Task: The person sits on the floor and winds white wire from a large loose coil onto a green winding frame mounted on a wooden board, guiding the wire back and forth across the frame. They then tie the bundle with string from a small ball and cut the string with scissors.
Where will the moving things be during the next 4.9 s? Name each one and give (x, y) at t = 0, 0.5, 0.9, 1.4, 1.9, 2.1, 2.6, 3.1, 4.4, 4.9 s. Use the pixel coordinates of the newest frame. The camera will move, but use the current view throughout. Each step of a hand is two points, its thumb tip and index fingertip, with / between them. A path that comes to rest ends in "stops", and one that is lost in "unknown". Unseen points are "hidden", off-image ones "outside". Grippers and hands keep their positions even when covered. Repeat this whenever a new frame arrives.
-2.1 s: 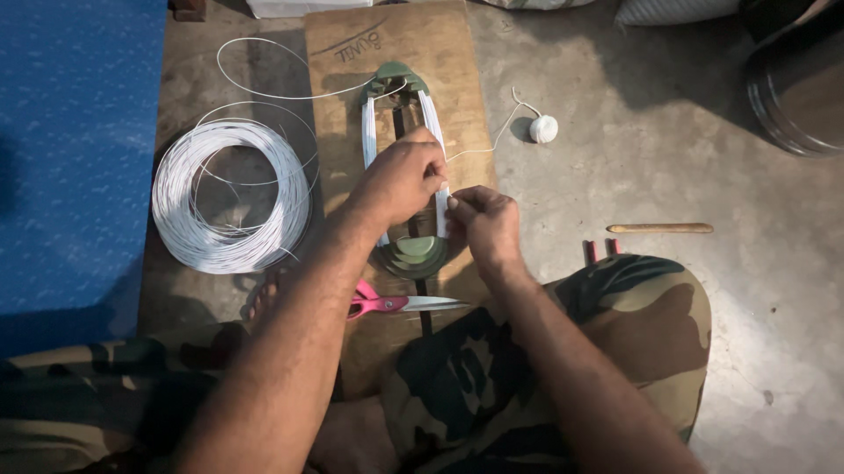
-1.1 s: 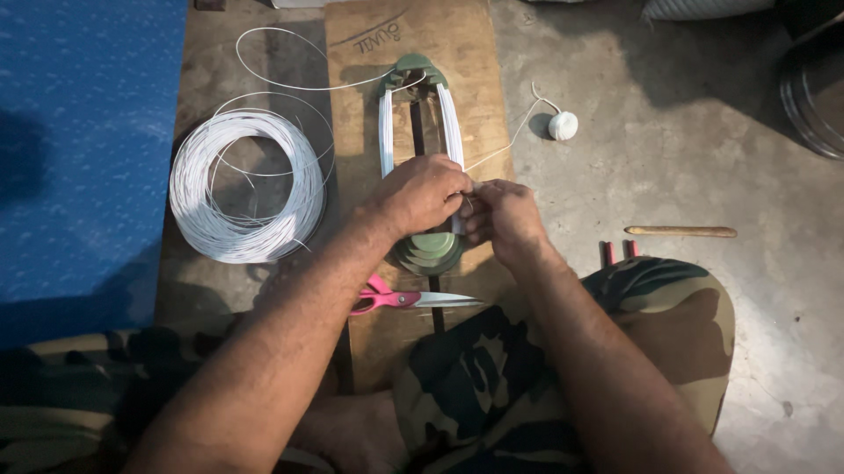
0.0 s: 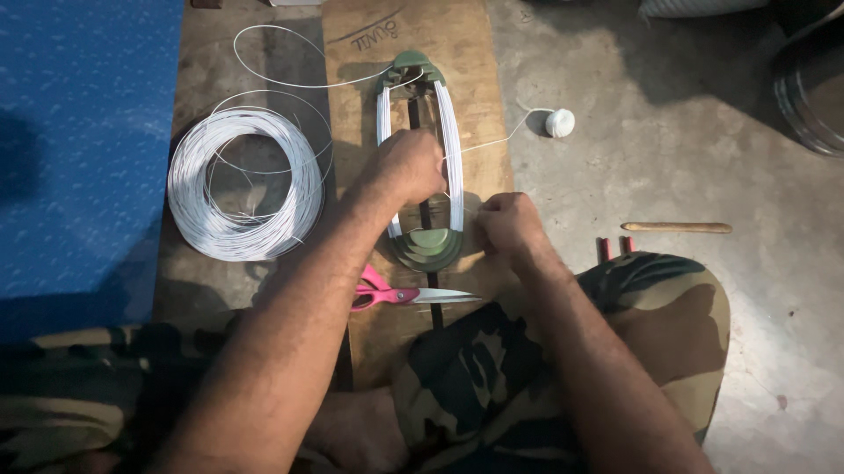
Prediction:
left hand: (442, 185)/(438, 178) (447, 176)/(439, 169) (444, 181)/(435, 173) (470, 175)/(482, 152) (453, 190)/(451, 185) (453, 191)/(451, 188) (455, 197)/(459, 189) (460, 186)/(461, 187) (445, 167)/(450, 155) (459, 193)/(466, 186)
right hand: (480, 215)/(477, 219) (468, 184)/(462, 193) (468, 190)/(464, 199) (463, 197)/(462, 193) (466, 192)/(467, 191) (470, 190)/(471, 190) (470, 194)/(473, 189) (474, 187)/(476, 183) (469, 214)/(468, 209) (480, 181)/(482, 180)

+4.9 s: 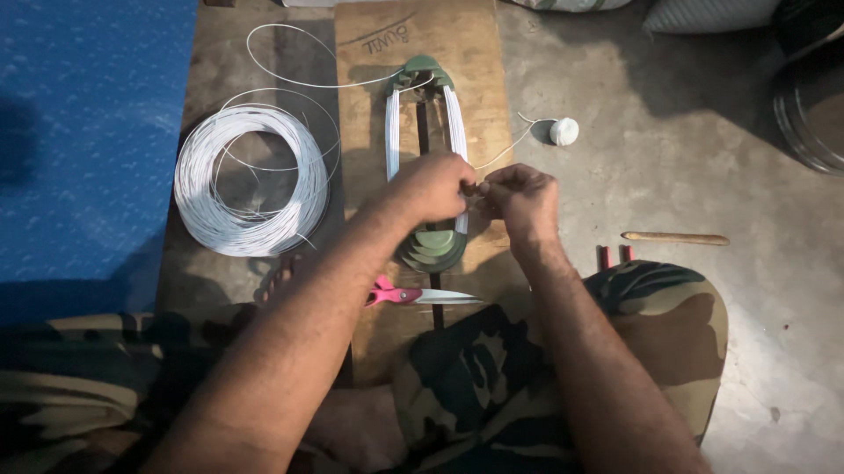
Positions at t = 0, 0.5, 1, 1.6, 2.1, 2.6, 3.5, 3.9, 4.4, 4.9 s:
pink-handled scissors: (404, 295) (404, 295) (411, 307) (484, 354) (491, 363) (531, 297) (512, 229) (494, 213) (481, 216) (438, 288)
left hand: (462, 195)/(469, 189) (464, 196)/(464, 190) (466, 194)/(465, 190) (467, 195)/(465, 192) (467, 192)/(465, 190) (478, 174)/(472, 170) (461, 173)/(455, 169) (469, 174)/(466, 170) (478, 156)/(476, 151) (472, 185)/(467, 178)
right hand: (484, 185)/(486, 184) (459, 212)/(464, 214) (419, 321)/(411, 305) (500, 398)/(481, 359) (519, 405)/(519, 386) (541, 356)/(552, 317) (543, 275)/(554, 252) (517, 257)/(529, 235) (512, 256)/(511, 231) (483, 298)/(475, 272)

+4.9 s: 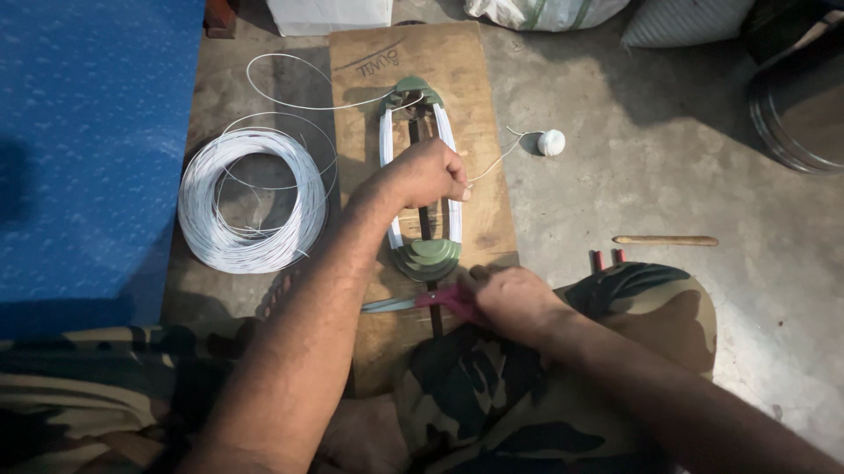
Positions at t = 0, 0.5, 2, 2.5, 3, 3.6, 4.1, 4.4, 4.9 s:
white string from small ball: (492, 167) (500, 157) (497, 176) (497, 176) (496, 176) (509, 172) (521, 183) stops
left hand: (464, 197)/(459, 191) (458, 214)/(460, 210) (432, 213)/(443, 202) (435, 224)/(446, 210) (444, 230)/(440, 221) (452, 211)/(445, 215) (452, 208)/(448, 212) (452, 201)/(447, 210) (463, 200)/(464, 204)
right hand: (480, 307)/(471, 282) (467, 220)/(465, 166) (474, 230)/(475, 225) (468, 229)/(470, 224) (467, 228)/(470, 222) (484, 230)/(485, 223) (464, 232)/(466, 215) (461, 223)/(464, 214) (471, 206)/(472, 209)

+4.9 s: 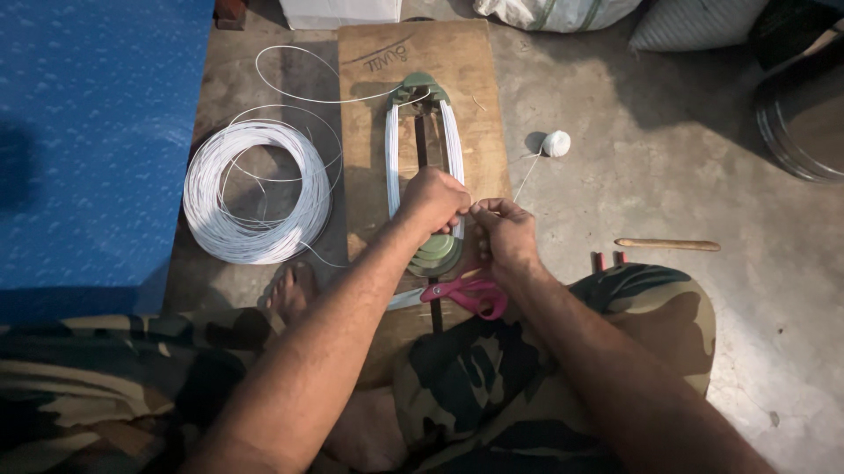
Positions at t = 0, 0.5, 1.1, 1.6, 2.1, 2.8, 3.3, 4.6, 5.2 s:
white string from small ball: (521, 186) (521, 182) (494, 162) (498, 161) (503, 171) stops
left hand: (468, 199)/(468, 203) (478, 194)/(476, 190) (475, 190)/(471, 195) (473, 199)/(472, 195) (461, 205)/(484, 196) (470, 212)/(472, 210) (470, 210)/(476, 213) (466, 186)/(471, 179) (484, 190)/(502, 175)
right hand: (475, 207)/(476, 210) (480, 203)/(483, 202) (474, 222)/(470, 218) (477, 212)/(473, 213) (481, 207)/(478, 211) (492, 208)/(482, 209) (480, 230)/(479, 231) (479, 217)/(480, 219) (473, 213)/(475, 212)

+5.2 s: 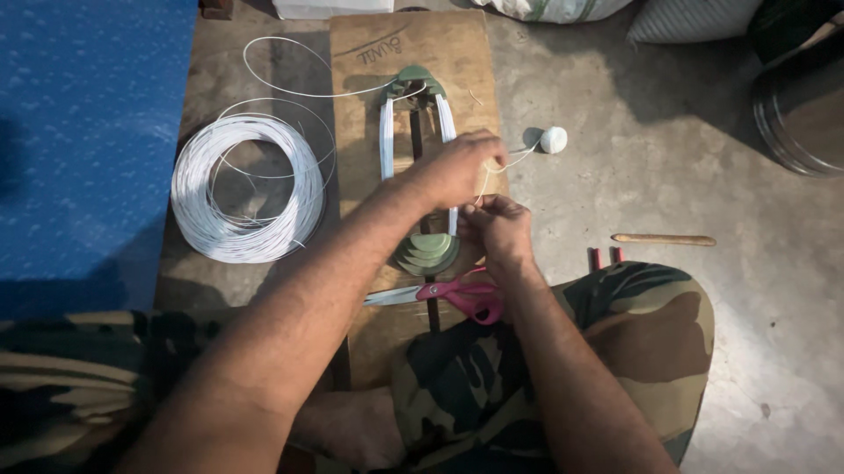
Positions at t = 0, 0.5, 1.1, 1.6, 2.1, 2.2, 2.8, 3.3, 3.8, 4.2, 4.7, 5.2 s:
left hand: (480, 184)/(497, 169) (464, 196)/(462, 194) (461, 202)/(464, 199) (462, 201)/(467, 201) (462, 202)/(469, 199) (463, 197)/(473, 193) (463, 198)/(485, 185) (463, 195)/(485, 177) (463, 191)/(480, 181) (462, 184)/(478, 170) (463, 186)/(483, 179) (479, 182)/(489, 168)
right hand: (468, 207)/(470, 205) (472, 203)/(473, 203) (475, 205)/(478, 202) (477, 204)/(477, 202) (481, 204)/(483, 202) (480, 204)/(484, 200) (482, 199)/(484, 195) (478, 205)/(482, 201) (478, 207)/(479, 201) (465, 229)/(465, 225) (496, 206)/(498, 206) (480, 201)/(481, 198)

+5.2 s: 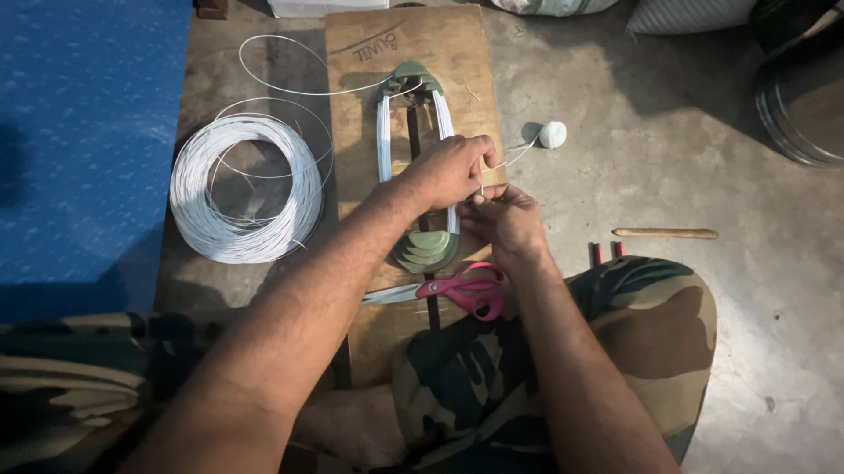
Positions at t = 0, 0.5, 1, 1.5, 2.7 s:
pink-handled scissors: (434, 287) (434, 287) (436, 288) (431, 302) (468, 243)
left hand: (477, 177)/(487, 163) (459, 196)/(465, 194) (458, 192)/(463, 193) (455, 190)/(461, 193) (475, 201)/(478, 197)
right hand: (479, 196)/(480, 193) (509, 202)/(519, 191) (478, 301)/(471, 282) (473, 332)/(478, 312) (451, 275)/(468, 293)

